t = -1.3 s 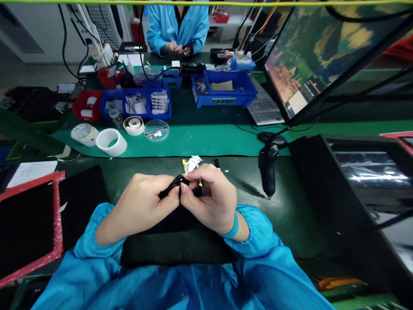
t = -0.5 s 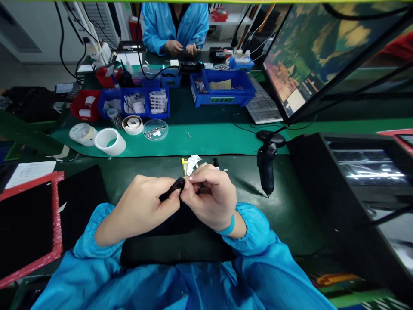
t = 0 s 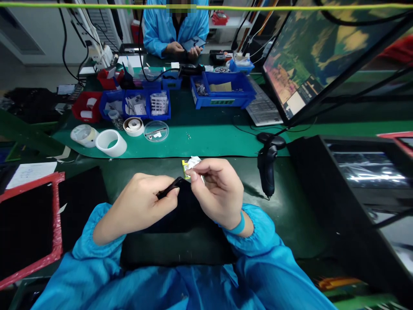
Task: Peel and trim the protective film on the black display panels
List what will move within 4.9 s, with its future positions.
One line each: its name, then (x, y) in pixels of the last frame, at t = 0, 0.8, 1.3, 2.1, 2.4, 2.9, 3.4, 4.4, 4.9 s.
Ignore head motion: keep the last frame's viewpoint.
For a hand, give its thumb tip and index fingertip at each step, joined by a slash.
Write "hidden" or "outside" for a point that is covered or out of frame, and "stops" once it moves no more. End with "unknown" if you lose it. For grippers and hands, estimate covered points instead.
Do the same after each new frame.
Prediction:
black display panel: (177, 211) (178, 281) (174, 278) (175, 276) (177, 275) (179, 274) (184, 271) (180, 269) (180, 268)
left hand: (174, 188)/(161, 203) (165, 273)/(177, 273) (167, 271)/(160, 278) (163, 271)/(165, 280) (162, 270)/(169, 278) (161, 268)/(176, 267) (162, 267)/(173, 266) (165, 263)/(168, 271) (163, 261)/(166, 270)
right hand: (191, 174)/(192, 170) (183, 163)/(178, 165) (180, 166)/(178, 167) (175, 166)/(175, 160) (178, 168)/(172, 170) (177, 172)/(169, 174) (168, 174)/(169, 176) (170, 170)/(169, 169) (175, 167)/(170, 165)

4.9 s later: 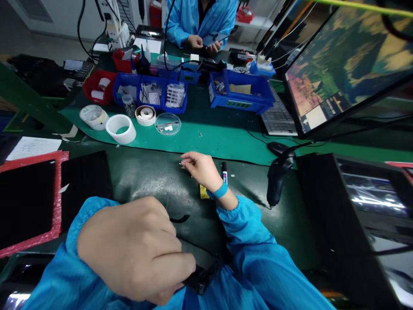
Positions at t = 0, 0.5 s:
left hand: (181, 260)/(182, 270) (196, 284)/(190, 263)
right hand: (185, 163)/(179, 160) (184, 157)/(188, 168)

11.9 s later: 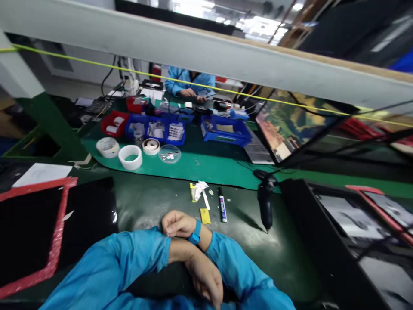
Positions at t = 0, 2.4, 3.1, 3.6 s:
left hand: outside/(206, 294) (218, 284)/(216, 282) (83, 275)/(73, 273) outside

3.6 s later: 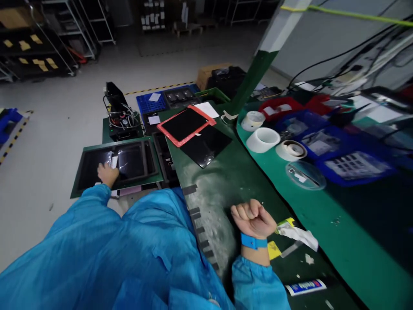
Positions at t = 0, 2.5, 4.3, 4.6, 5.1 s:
black display panel: (123, 162) hidden (255, 181) (300, 187) (344, 238)
clear protective film: hidden hidden (230, 187) (244, 189) (301, 224)
right hand: (261, 208)/(255, 217) (246, 204)/(247, 215) (267, 197)/(258, 208) (300, 200)/(285, 206) (384, 288)/outside

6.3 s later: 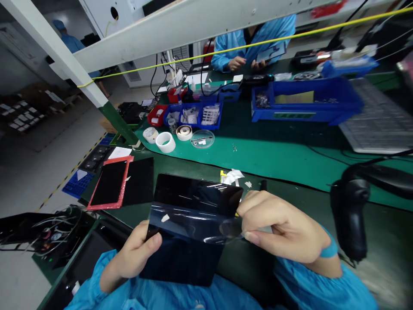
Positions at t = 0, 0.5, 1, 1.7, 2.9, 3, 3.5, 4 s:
black display panel: (190, 229) (193, 230) (190, 225) (201, 227) (207, 227) stops
clear protective film: (194, 226) (196, 234) (193, 214) (207, 212) (212, 215) (211, 216) stops
left hand: (160, 234)/(171, 233) (159, 236)/(150, 202) (159, 232)/(163, 213) (170, 228)/(177, 212) (175, 232)/(186, 224) (176, 232)/(186, 224) (177, 232)/(190, 225) (179, 231)/(190, 224)

